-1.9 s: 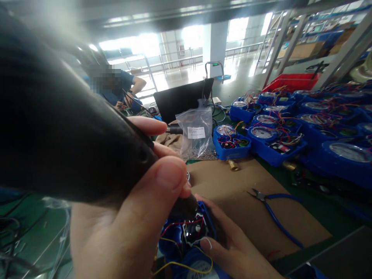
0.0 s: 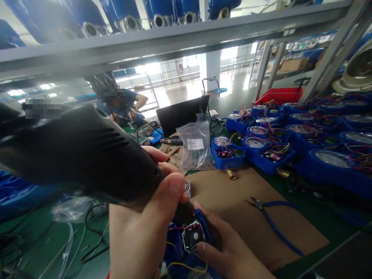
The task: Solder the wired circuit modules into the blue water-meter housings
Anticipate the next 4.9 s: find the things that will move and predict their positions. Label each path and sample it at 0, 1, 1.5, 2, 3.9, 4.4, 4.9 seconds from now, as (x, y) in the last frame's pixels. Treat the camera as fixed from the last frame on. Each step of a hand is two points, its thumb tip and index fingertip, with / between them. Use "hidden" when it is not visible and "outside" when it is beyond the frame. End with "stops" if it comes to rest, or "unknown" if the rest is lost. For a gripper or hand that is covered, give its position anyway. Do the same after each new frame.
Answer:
black electric screwdriver: (102, 163) (125, 161) (131, 165) hidden (131, 228) stops
blue water meter with wires: (189, 254) (193, 258) (196, 257) (204, 262) hidden hidden outside
left hand: (180, 168)/(165, 158) (189, 173)/(177, 164) (196, 174)/(178, 162) unknown
right hand: (196, 249)/(192, 204) (196, 249)/(189, 204) (197, 249)/(188, 207) (218, 240)/(205, 213) unknown

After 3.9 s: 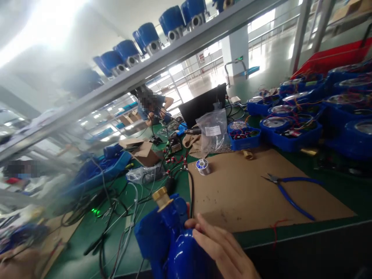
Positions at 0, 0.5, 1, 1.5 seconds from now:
blue water meter with wires: hidden hidden (190, 237) (209, 213)

